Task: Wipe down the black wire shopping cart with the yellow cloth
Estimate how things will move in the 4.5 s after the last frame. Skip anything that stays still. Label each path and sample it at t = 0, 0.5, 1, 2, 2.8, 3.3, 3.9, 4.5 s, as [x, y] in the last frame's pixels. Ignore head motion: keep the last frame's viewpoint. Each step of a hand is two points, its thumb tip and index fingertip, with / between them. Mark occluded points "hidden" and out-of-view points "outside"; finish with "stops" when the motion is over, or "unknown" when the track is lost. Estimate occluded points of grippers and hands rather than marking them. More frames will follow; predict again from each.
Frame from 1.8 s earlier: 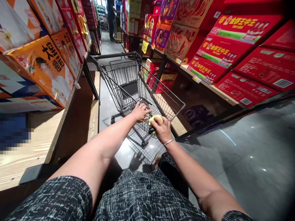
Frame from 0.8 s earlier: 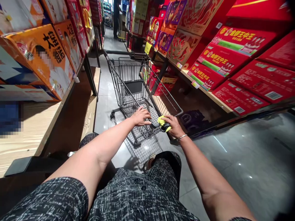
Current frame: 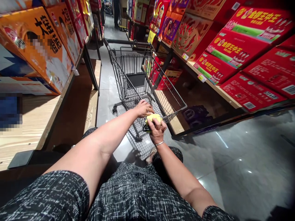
yellow and dark grey cloth: [153, 120] [147, 132] [154, 120] [146, 123] [150, 118] [142, 129] [149, 122] [148, 122]
left hand: [153, 115]/[154, 114] [153, 113]/[152, 113] [152, 109]/[151, 112] [145, 117]/[145, 117] [140, 113]/[139, 114] [140, 112]/[138, 114] [144, 119]/[148, 111] [139, 112]/[139, 109]
right hand: [152, 127]/[148, 119] [144, 136]/[140, 135] [157, 124]/[151, 117] [146, 130]/[141, 125] [149, 123]/[145, 119] [143, 133]/[140, 133] [149, 127]/[144, 123] [147, 126]/[143, 123]

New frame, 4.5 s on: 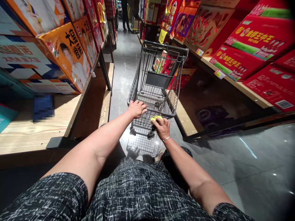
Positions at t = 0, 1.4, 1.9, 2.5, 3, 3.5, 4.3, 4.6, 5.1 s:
black wire shopping cart: [154, 89] [151, 87] [150, 88] [151, 87] [151, 88] [150, 87] [146, 85] stops
yellow and dark grey cloth: [156, 120] [152, 112] [168, 102] [146, 132] [162, 113] [146, 123] [141, 98] [155, 89] [139, 99]
left hand: [148, 110]/[147, 108] [146, 116]/[150, 100] [149, 115]/[153, 108] [140, 113]/[149, 108] [140, 113]/[146, 106] [143, 118]/[148, 110] [133, 109]/[133, 101] [132, 110]/[132, 101] [126, 111]/[127, 100]
right hand: [156, 125]/[151, 121] [151, 118]/[146, 113] [169, 105]/[166, 99] [147, 135]/[142, 133] [160, 118]/[158, 111] [149, 129]/[145, 122] [144, 98]/[140, 95] [155, 88]/[154, 88] [138, 99]/[137, 95]

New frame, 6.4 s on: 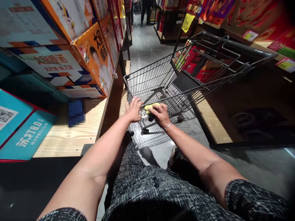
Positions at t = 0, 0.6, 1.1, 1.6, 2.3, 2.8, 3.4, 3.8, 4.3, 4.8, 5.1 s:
black wire shopping cart: [174, 86] [178, 83] [177, 83] [178, 82] [178, 82] [176, 85] [182, 89] [183, 87] [181, 87] [179, 88] [176, 89]
yellow and dark grey cloth: [151, 110] [148, 120] [156, 98] [155, 116] [151, 98] [185, 90] [161, 98] [198, 93] [152, 112] [161, 111] [180, 102]
left hand: [138, 115]/[144, 103] [146, 114]/[150, 102] [138, 109]/[141, 101] [146, 109]/[150, 96] [145, 109]/[148, 100] [142, 107]/[146, 100] [150, 108]/[153, 98] [151, 107]/[153, 100] [148, 108]/[154, 99] stops
right hand: [152, 113]/[147, 108] [148, 124]/[144, 123] [154, 101]/[152, 96] [156, 118]/[151, 116] [156, 98]/[151, 95] [188, 89]/[186, 86] [163, 104]/[158, 96] [196, 102]/[196, 91] [154, 118]/[148, 114] [162, 113]/[158, 110] [180, 104]/[177, 99]

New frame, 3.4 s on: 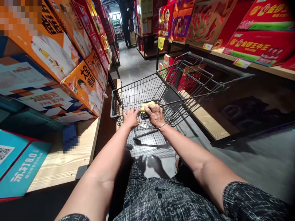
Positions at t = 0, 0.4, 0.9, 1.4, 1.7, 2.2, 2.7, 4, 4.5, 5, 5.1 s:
black wire shopping cart: [162, 98] [163, 97] [161, 97] [160, 98] [158, 100] [156, 100] [160, 99] stops
yellow and dark grey cloth: [147, 109] [176, 99] [144, 123] [151, 120] [163, 110] [153, 130] [171, 107] [184, 102] [174, 106] [191, 103] [190, 103]
left hand: [139, 119]/[140, 110] [140, 119]/[141, 112] [138, 120]/[142, 111] [137, 121]/[142, 111] [137, 121]/[142, 111] [138, 121]/[142, 111] [138, 120]/[141, 111] [144, 118]/[148, 110] [141, 116]/[143, 111] [161, 115]/[164, 104] [161, 115]/[164, 105]
right hand: [150, 114]/[144, 108] [177, 107]/[174, 98] [147, 128]/[141, 125] [152, 122]/[148, 120] [164, 111]/[161, 107] [157, 133]/[152, 128] [174, 109]/[172, 103] [189, 104]/[184, 99] [179, 109]/[173, 102] [193, 108]/[187, 100] [192, 110]/[187, 101]

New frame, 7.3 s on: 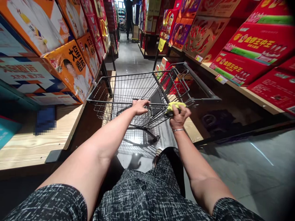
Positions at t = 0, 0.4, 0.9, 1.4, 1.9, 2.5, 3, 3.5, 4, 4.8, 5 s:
black wire shopping cart: [145, 98] [145, 98] [145, 97] [142, 99] [142, 99] [142, 100] [143, 98] [144, 101] [143, 98] [139, 98] [138, 97]
yellow and dark grey cloth: [174, 109] [161, 120] [149, 127] [190, 108] [196, 102] [202, 103] [208, 103] [179, 113] [159, 100] hidden hidden
left hand: [146, 110]/[151, 104] [146, 111]/[151, 104] [146, 112]/[151, 105] [146, 111]/[150, 105] [146, 111]/[150, 105] [149, 111]/[151, 105] [149, 114]/[152, 102] [151, 116]/[153, 101] [150, 120]/[149, 106] [139, 117]/[139, 105] [138, 117]/[137, 106]
right hand: [175, 113]/[173, 106] [165, 121]/[160, 117] [154, 130]/[150, 125] [192, 110]/[190, 104] [198, 105]/[199, 97] unknown

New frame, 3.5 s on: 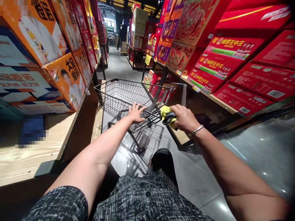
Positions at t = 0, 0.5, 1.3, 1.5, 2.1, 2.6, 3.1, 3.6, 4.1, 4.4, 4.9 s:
black wire shopping cart: [137, 107] [137, 105] [133, 105] [132, 104] [132, 105] [132, 106] [134, 106] [136, 106] stops
yellow and dark grey cloth: [168, 116] [151, 105] hidden hidden [165, 104] [143, 109] [128, 123] [169, 113] [152, 115] [180, 104] [142, 107]
left hand: [144, 120]/[145, 107] [144, 124]/[142, 112] [133, 122]/[134, 111] [133, 122]/[132, 112] [134, 122]/[132, 109] [133, 121]/[131, 106] unknown
right hand: [174, 119]/[168, 112] [155, 106]/[149, 98] unknown

